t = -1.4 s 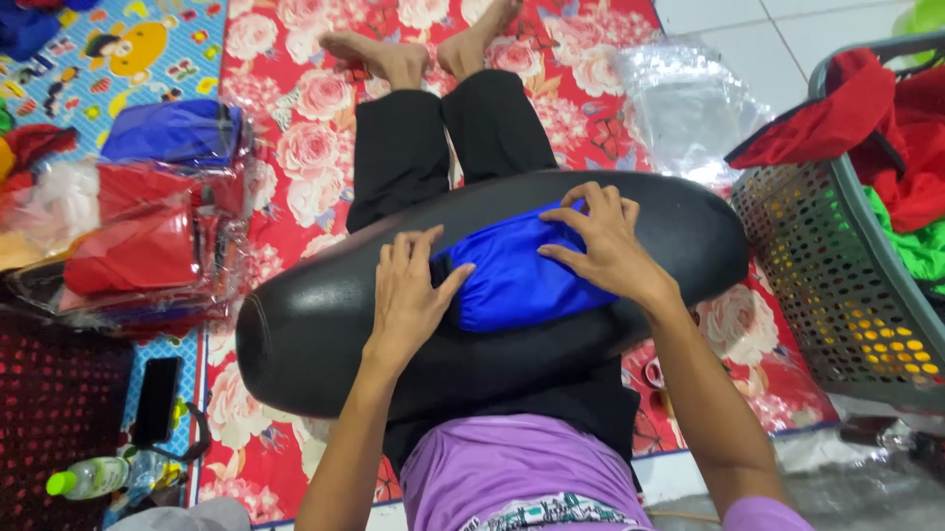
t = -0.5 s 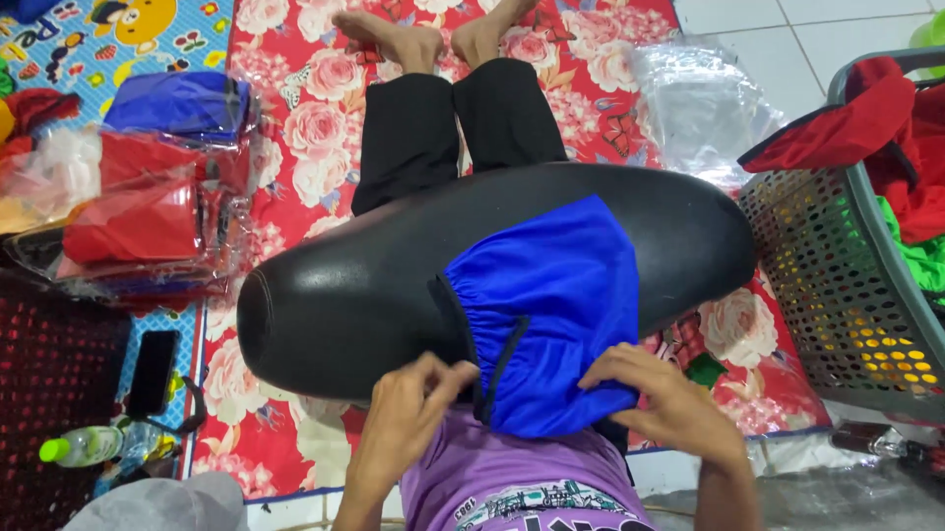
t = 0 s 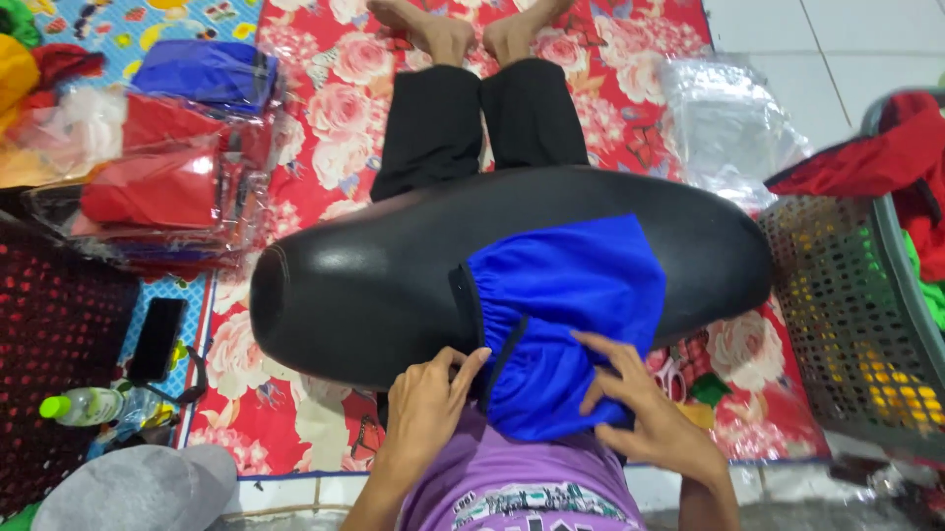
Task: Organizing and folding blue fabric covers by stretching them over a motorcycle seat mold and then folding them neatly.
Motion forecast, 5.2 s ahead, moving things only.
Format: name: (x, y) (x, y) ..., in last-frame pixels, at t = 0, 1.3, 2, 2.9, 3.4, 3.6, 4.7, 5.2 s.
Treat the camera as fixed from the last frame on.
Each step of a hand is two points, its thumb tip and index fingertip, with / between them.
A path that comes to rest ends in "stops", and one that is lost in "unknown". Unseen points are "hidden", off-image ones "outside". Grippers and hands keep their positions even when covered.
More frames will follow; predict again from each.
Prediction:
blue fabric cover with black trim: (561, 317) (506, 267) (502, 268) (500, 267) (504, 278) (508, 284) (505, 262) (508, 261)
left hand: (484, 355)/(467, 373) (457, 257)/(421, 229) (469, 373)/(446, 393) (475, 369)/(467, 374) (477, 375)/(462, 383) (478, 377)/(449, 369) (446, 302)/(442, 303) (441, 306)/(435, 316)
right hand: (601, 427)/(585, 416) (498, 439)/(473, 415) (551, 268)/(558, 229) (557, 164)/(569, 144) (432, 258)/(406, 230) (434, 264)/(404, 241) (461, 308)/(452, 259) (489, 417)/(471, 387)

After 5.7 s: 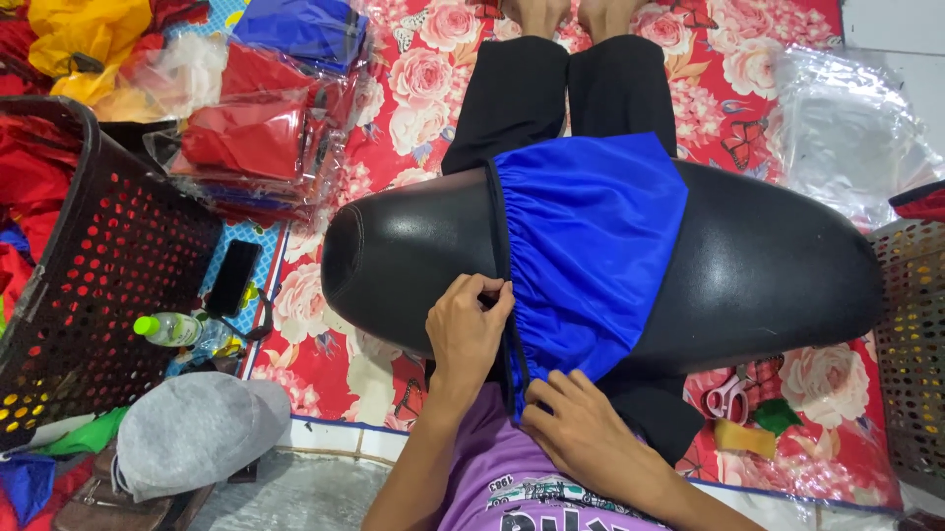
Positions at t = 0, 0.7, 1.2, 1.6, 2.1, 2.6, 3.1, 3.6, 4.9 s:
blue fabric cover with black trim: (585, 254) (584, 251) (580, 253) (585, 254) (596, 252) (585, 247) (587, 236) (587, 236) (580, 279)
left hand: (507, 287)/(500, 296) (512, 292)/(504, 291) (508, 294)/(501, 291) (507, 295)/(501, 287) (523, 340)/(545, 337) (524, 283)/(501, 277) (551, 239)/(520, 218) (547, 248)/(526, 228) (524, 238)/(509, 229)
right hand: (521, 420)/(530, 423) (520, 400)/(513, 388) (512, 395)/(511, 389) (514, 402)/(505, 379) (527, 406)/(519, 390) (551, 218)/(557, 201) (599, 238)/(599, 222) (637, 236)/(637, 232) (669, 194)/(676, 211)

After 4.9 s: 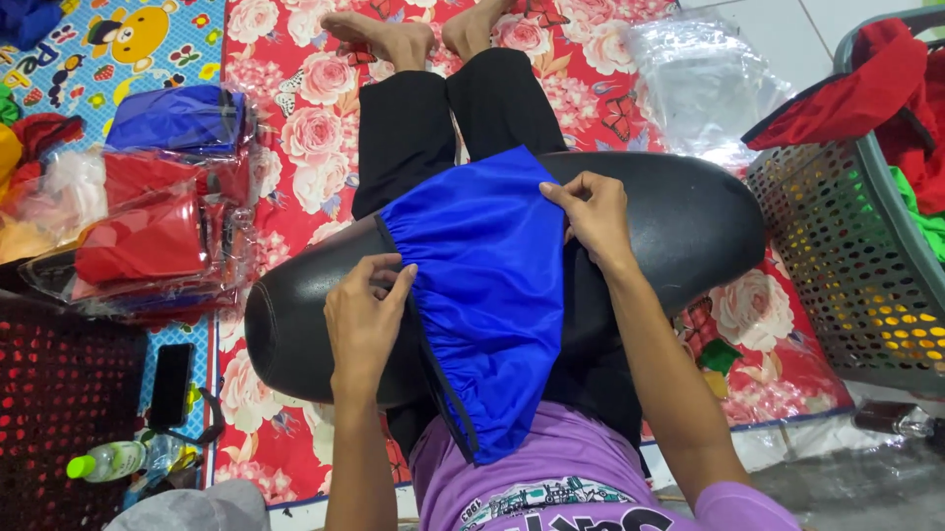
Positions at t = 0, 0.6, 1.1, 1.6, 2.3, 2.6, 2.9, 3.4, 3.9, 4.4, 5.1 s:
left hand: (414, 267)/(400, 262) (389, 250)/(382, 264) (397, 251)/(386, 268) (398, 254)/(387, 270) (399, 253)/(388, 268) (401, 252)/(388, 267) (402, 252)/(388, 269) (398, 251)/(388, 268) (549, 282)/(552, 246) (563, 315)/(568, 264) (565, 318)/(566, 270)
right hand: (542, 186)/(555, 200) (551, 184)/(544, 193) (544, 193)/(549, 182) (538, 228)/(551, 203) (536, 167)/(541, 154) (535, 176)/(541, 161) (541, 188)/(552, 163) (536, 195)/(542, 175) (537, 190)/(546, 175) (533, 183)/(543, 168) (468, 228)/(460, 189)

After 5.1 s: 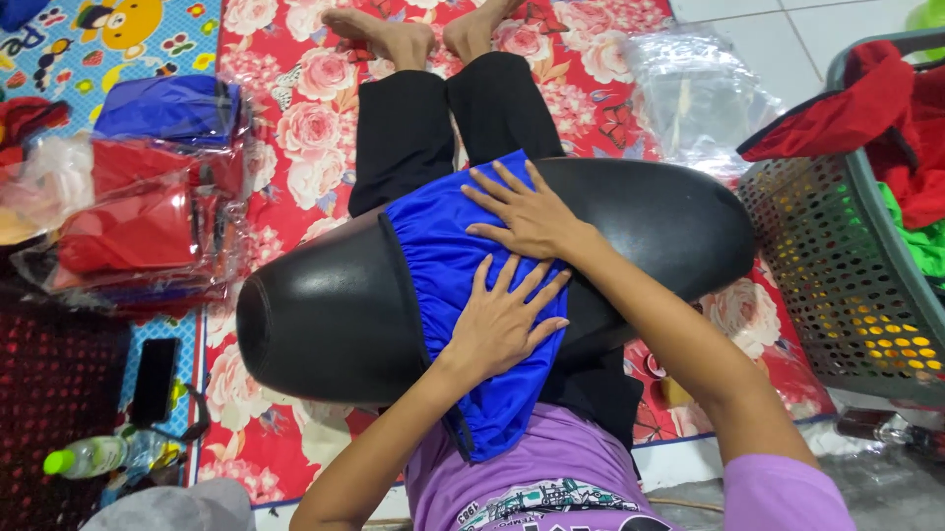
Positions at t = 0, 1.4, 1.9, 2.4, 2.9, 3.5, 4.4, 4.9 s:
blue fabric cover with black trim: (475, 283) (478, 263) (483, 252) (484, 253) (484, 247) (490, 292) (491, 281) (488, 281)
left hand: (565, 321)/(567, 273) (452, 337)/(440, 320) (468, 239)/(437, 260) (466, 257)/(428, 238) (457, 320)/(472, 301) (456, 298)/(449, 319) (437, 248)/(419, 270) (435, 249)/(419, 261)
right hand: (470, 229)/(462, 190) (471, 234)/(462, 192) (478, 199)/(478, 193) (449, 229)/(454, 227) (453, 244)/(457, 230) (533, 307)/(531, 318) (531, 221)/(544, 234) (526, 221)/(541, 235)

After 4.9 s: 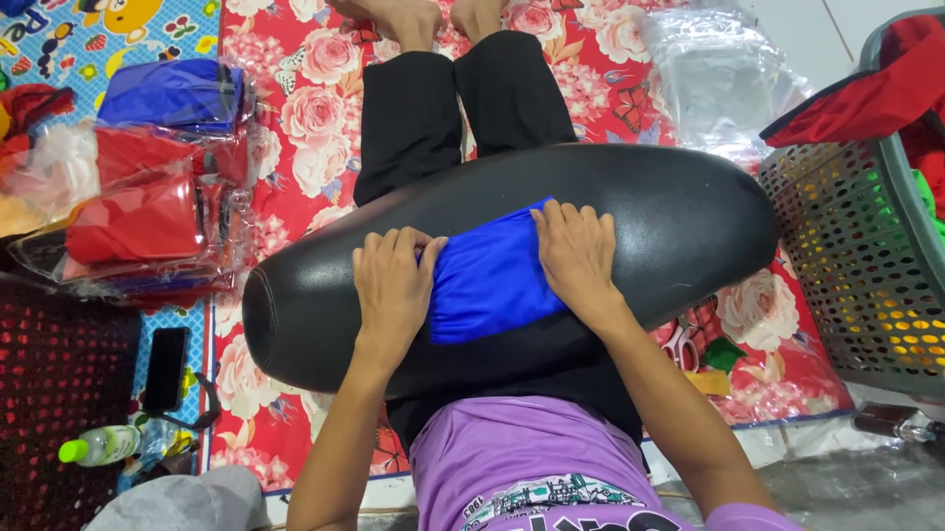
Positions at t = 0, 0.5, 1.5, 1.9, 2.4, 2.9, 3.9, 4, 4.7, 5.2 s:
left hand: (441, 240)/(423, 252) (442, 248)/(420, 267) (517, 300)/(509, 248) (509, 305)/(502, 258) (509, 300)/(504, 248) (467, 266)/(453, 248) (390, 286)/(384, 281) (394, 291)/(388, 285) stops
right hand: (534, 211)/(550, 225) (540, 209)/(556, 235) (537, 218)/(550, 237) (468, 282)/(466, 248) (497, 269)/(505, 224) (561, 244)/(572, 246) (553, 208)/(558, 217) (555, 207)/(556, 217) (565, 227)/(560, 219) (557, 207)/(555, 212)

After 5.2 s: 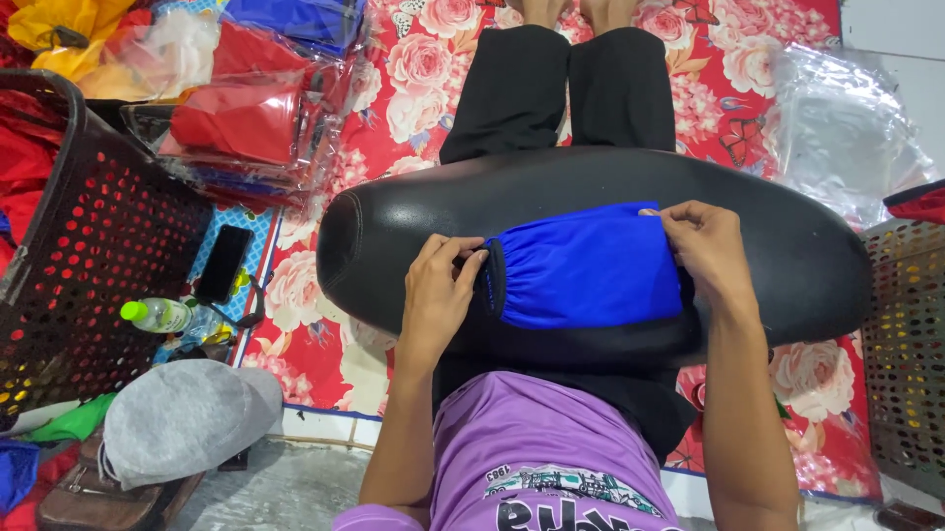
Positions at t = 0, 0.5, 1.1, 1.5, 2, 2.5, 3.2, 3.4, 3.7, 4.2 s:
blue fabric cover with black trim: (585, 267) (585, 268) (585, 266) (583, 265) (589, 266) (594, 267) (616, 268) stops
left hand: (481, 252)/(481, 242) (480, 252)/(480, 243) (481, 250)/(481, 245) (481, 251)/(481, 245) (529, 246)/(522, 223) (551, 229)/(537, 234) (587, 223)/(575, 211) (683, 190)/(691, 182) (677, 210)/(670, 203) (675, 226)/(680, 214)
right hand: (660, 216)/(654, 221) (659, 225)/(668, 210) (644, 210)/(655, 196) (636, 220)/(645, 199) (641, 223)/(642, 199) (664, 238)/(681, 207) (676, 316)/(710, 269) (680, 310)/(706, 283) (693, 311)/(707, 294) (690, 306)/(689, 287)

